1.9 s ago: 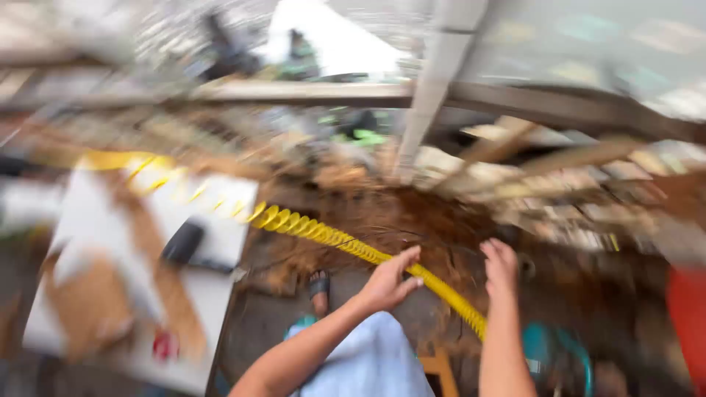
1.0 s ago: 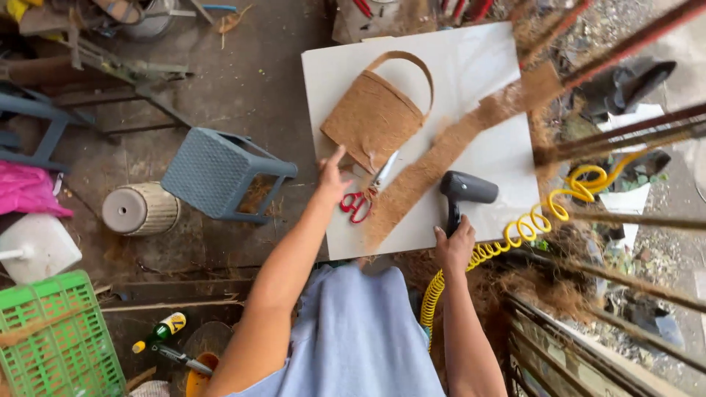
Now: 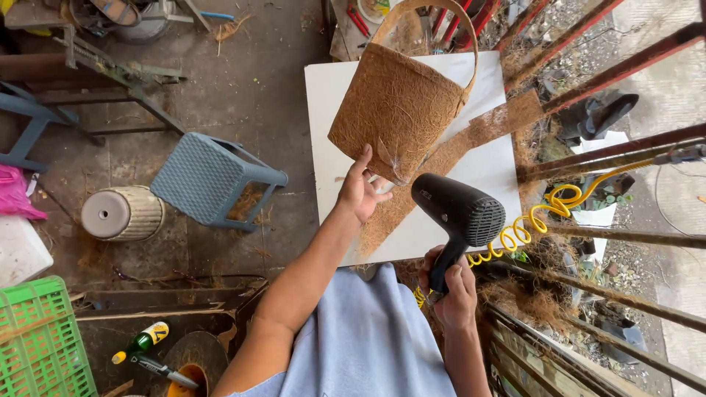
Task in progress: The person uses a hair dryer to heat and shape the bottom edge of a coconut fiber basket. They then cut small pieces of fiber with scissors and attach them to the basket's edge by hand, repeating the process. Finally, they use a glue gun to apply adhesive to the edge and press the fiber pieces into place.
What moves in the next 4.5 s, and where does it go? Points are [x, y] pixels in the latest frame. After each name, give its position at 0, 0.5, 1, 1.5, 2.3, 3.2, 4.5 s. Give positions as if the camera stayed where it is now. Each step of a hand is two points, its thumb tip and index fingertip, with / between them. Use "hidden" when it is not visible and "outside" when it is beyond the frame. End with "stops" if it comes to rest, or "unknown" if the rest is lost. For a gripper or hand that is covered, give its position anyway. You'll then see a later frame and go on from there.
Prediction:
coconut fiber basket with handle: [397, 110] [403, 114] [401, 130] [403, 141] [395, 138] [399, 143] [397, 149]
black hair dryer: [460, 215] [474, 233] [466, 242] [448, 247] [433, 234] [437, 240] [432, 255]
left hand: [366, 150]/[370, 149] [376, 158]/[376, 150] [382, 166]/[373, 172] [382, 174]/[363, 178] [375, 171]/[363, 178] [365, 165]/[373, 179] [364, 169]/[378, 182]
right hand: [455, 267]/[430, 256] [463, 280]/[438, 262] [461, 288]/[436, 270] [447, 295]/[429, 279] [437, 284]/[419, 271] [439, 287]/[419, 273] [436, 298]/[416, 281]

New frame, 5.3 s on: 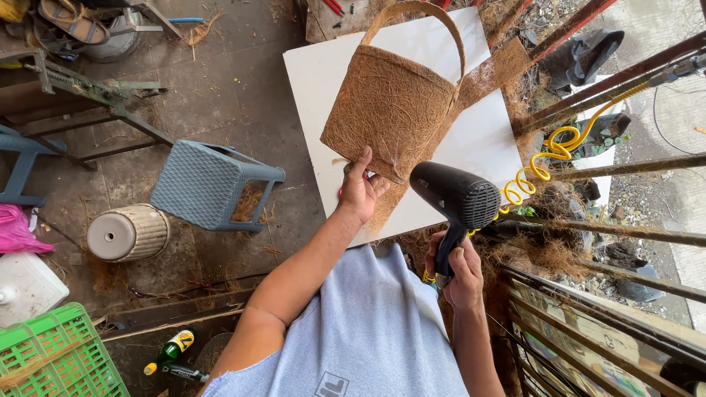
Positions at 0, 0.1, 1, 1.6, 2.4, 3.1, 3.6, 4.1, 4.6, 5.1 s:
coconut fiber basket with handle: [389, 110] [390, 111] [418, 121] [495, 180] [576, 256] [573, 250] [562, 194] [496, 157] [475, 143] [481, 148]
black hair dryer: [456, 198] [449, 200] [607, 239] outside outside outside hidden hidden hidden hidden
left hand: [368, 145]/[363, 157] [369, 145]/[363, 158] [385, 150]/[389, 157] [441, 197]/[449, 189] [504, 252]/[509, 240] [501, 247]/[506, 233] [495, 208]/[502, 225] [453, 191]/[442, 199] [437, 195]/[425, 185] [432, 207]/[429, 191]
right hand: [459, 249]/[436, 238] [457, 250]/[433, 240] [574, 287]/[564, 253] outside outside outside unknown

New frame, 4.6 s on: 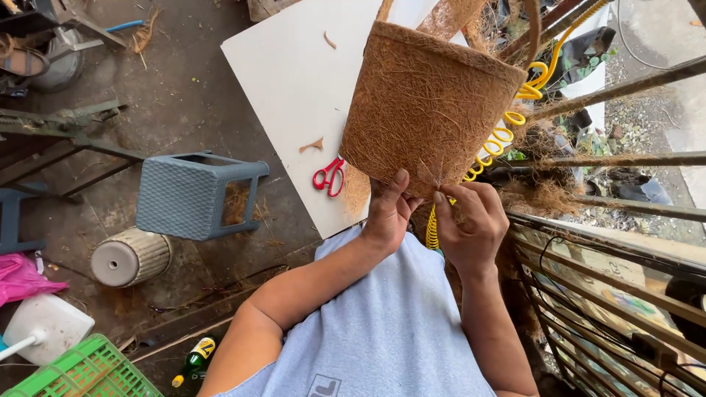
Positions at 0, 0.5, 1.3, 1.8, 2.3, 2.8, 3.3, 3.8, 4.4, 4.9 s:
coconut fiber basket with handle: [428, 110] [434, 114] [438, 123] [391, 129] [385, 126] [334, 103] [272, 62] [287, 59] [281, 52] [281, 52]
tuft of coconut fiber strands: hidden hidden hidden hidden hidden [376, 180] [393, 162] [377, 148] [353, 134] [348, 138]
left hand: [405, 169]/[393, 160] [402, 183]/[397, 165] [406, 188]/[398, 179] [372, 172]/[369, 187] [361, 163]/[368, 171] [306, 146]/[326, 146] [271, 92]/[268, 109] [284, 105]/[260, 112] [321, 137]/[318, 132] [322, 140]/[322, 140]
right hand: [439, 191]/[443, 186] [440, 197]/[446, 199] [440, 202]/[448, 205] [405, 195]/[426, 166] [431, 181]/[426, 166] [376, 187]/[372, 184] [387, 169]/[391, 158] [364, 151]/[372, 145] [344, 141]/[356, 134] [333, 143]/[348, 135]

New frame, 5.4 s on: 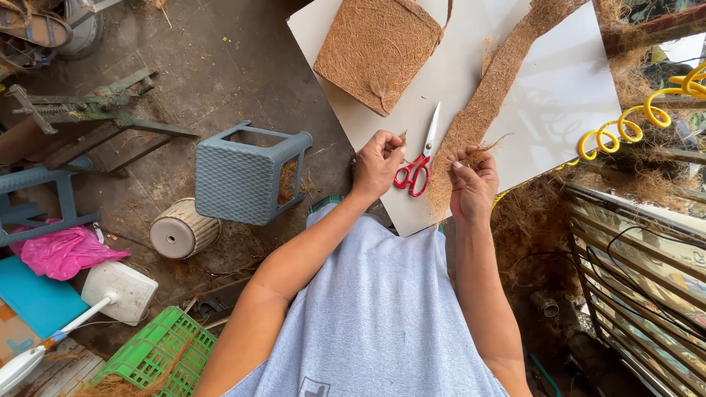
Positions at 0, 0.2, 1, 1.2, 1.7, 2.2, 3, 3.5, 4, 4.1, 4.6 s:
tuft of coconut fiber strands: [474, 156] [479, 154] [478, 153] [468, 154] [455, 162] [426, 155] [437, 155] stops
left hand: [400, 148]/[399, 142] [406, 153]/[414, 135] [428, 156]/[435, 141] [449, 161]/[455, 135] [440, 166]/[441, 168] [421, 157]/[426, 158] [414, 156]/[422, 148] [428, 155]/[433, 146] [423, 156]/[422, 126] [423, 156]/[421, 127] [431, 162]/[425, 127]
right hand: [455, 161]/[470, 150] [458, 161]/[476, 147] [471, 156]/[473, 149] [465, 155]/[467, 149] [478, 150]/[467, 150] [481, 153]/[486, 142] [458, 156]/[455, 158] [435, 156]/[435, 156] [449, 151]/[441, 157] [461, 153]/[454, 154] [441, 162]/[435, 157]

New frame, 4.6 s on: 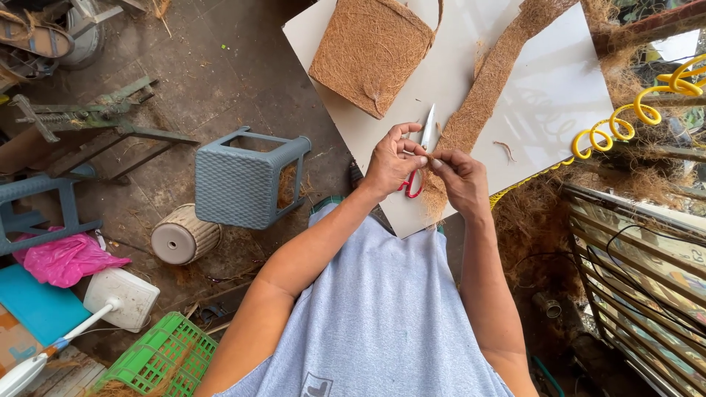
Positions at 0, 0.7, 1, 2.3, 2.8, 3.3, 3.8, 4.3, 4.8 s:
tuft of coconut fiber strands: [429, 158] [430, 156] [417, 148] [410, 148] [384, 125] [390, 130] [386, 102] [380, 101] [381, 99]
left hand: [425, 161]/[419, 127] [426, 160]/[423, 128] [415, 149]/[411, 125] [405, 144]/[404, 149] [380, 124]/[383, 126] [389, 128]/[389, 130] [362, 98]/[329, 108] [372, 96]/[344, 104] [371, 97]/[344, 105]
right hand: [435, 161]/[429, 156] [439, 156]/[432, 160] [476, 164]/[476, 154] [414, 154]/[415, 152] [450, 150]/[446, 148] [394, 132]/[393, 132] [388, 104]/[388, 107] [386, 104]/[387, 108] [393, 104]/[391, 103]

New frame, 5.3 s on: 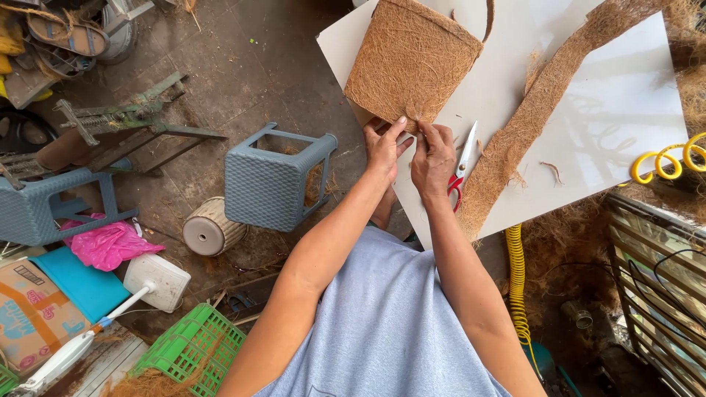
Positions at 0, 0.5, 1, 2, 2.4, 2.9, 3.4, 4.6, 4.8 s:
tuft of coconut fiber strands: [414, 117] [415, 116] [434, 112] stops
small coconut fiber scrap: [517, 178] [517, 178] [517, 178] [517, 178] [517, 178] [517, 178] [514, 166] [491, 176] [488, 180]
left hand: [406, 116]/[381, 116] [409, 117]/[383, 117] [408, 118]/[381, 118] [396, 124]/[377, 85] [403, 170]/[406, 158] [436, 170]/[441, 164] [469, 168]/[475, 163] [488, 170]/[484, 176] [486, 172]/[481, 179]
right hand: [421, 133]/[419, 122] [418, 139]/[420, 120] [431, 134]/[431, 116] [485, 128]/[486, 121] [493, 164]/[492, 159] [535, 193]/[536, 189] [502, 164]/[516, 161] [491, 182]/[491, 187] [490, 188]/[491, 192]

